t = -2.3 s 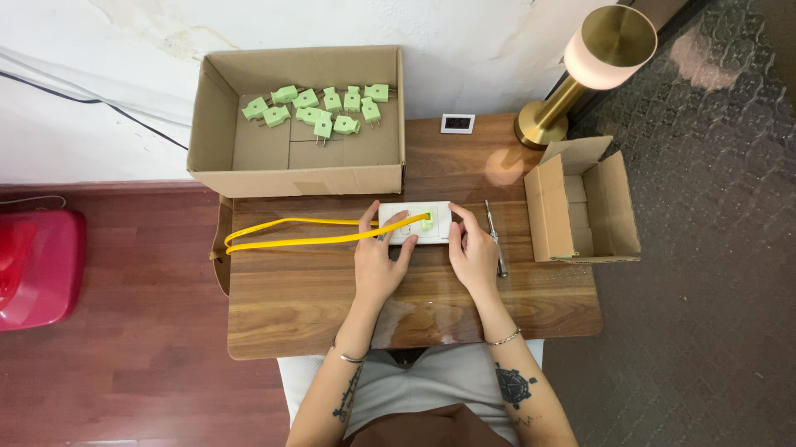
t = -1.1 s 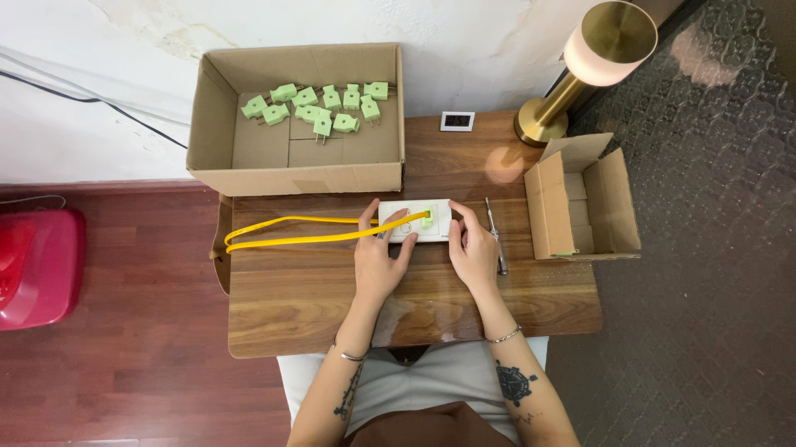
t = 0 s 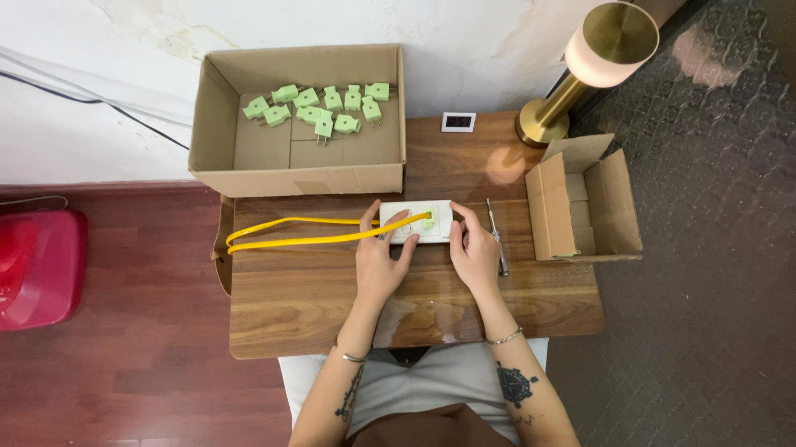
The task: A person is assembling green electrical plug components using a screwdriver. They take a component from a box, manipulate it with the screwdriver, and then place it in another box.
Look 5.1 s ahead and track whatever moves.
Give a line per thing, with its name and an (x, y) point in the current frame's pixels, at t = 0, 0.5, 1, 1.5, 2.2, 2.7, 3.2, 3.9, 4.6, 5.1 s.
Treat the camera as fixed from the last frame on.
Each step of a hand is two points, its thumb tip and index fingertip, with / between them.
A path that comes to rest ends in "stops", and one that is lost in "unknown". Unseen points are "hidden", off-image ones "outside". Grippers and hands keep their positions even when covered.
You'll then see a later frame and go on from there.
left hand: (416, 236)/(407, 211) (416, 235)/(407, 210) (423, 234)/(408, 210) (429, 233)/(411, 212) (404, 226)/(400, 205) (406, 228)/(396, 204) (407, 228)/(394, 204) (408, 228)/(392, 202) (415, 227)/(391, 201) (435, 242)/(401, 199)

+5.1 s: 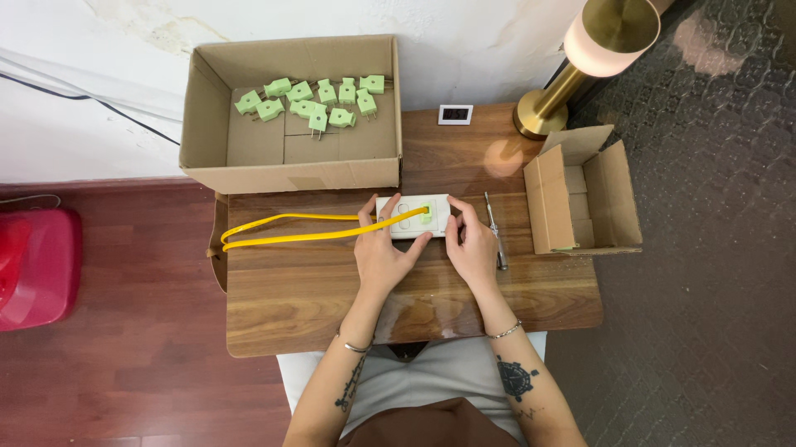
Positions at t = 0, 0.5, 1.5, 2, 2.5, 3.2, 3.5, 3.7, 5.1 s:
right hand: (452, 220)/(449, 201) (454, 220)/(448, 201) (456, 217)/(449, 201) (442, 221)/(440, 202) (420, 218)/(426, 195) (418, 218)/(423, 198) stops

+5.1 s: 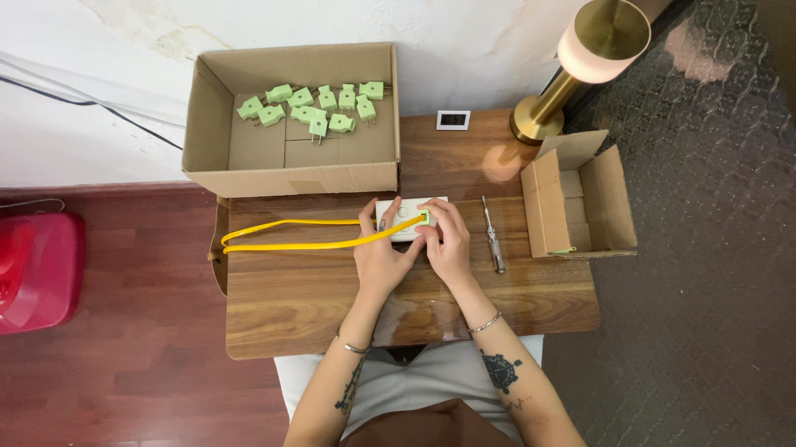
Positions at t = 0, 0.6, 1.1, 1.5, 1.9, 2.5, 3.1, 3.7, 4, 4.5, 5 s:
green plug with yellow cable: (424, 219) (427, 222) (428, 222) (428, 229) (427, 256) (430, 263) (437, 265) stops
clear-handled screwdriver: (493, 236) (493, 236) (493, 236) (493, 236) (493, 236) (493, 236) (493, 236) (493, 236) (492, 236) (496, 241) (513, 258)
left hand: (425, 241)/(399, 199) (427, 239)/(390, 195) (422, 242)/(375, 196) (406, 272)/(382, 253) (398, 288)/(412, 283) (415, 266)/(424, 257) (438, 275)/(434, 258) stops
right hand: (417, 222)/(420, 207) (426, 224)/(423, 211) (425, 224)/(423, 210) (427, 232)/(426, 217) (419, 263)/(426, 256) (425, 270)/(426, 250) (447, 269)/(443, 255) (494, 266)/(488, 259) (495, 257)/(503, 251) (493, 256)/(507, 260) (499, 252)/(510, 253)

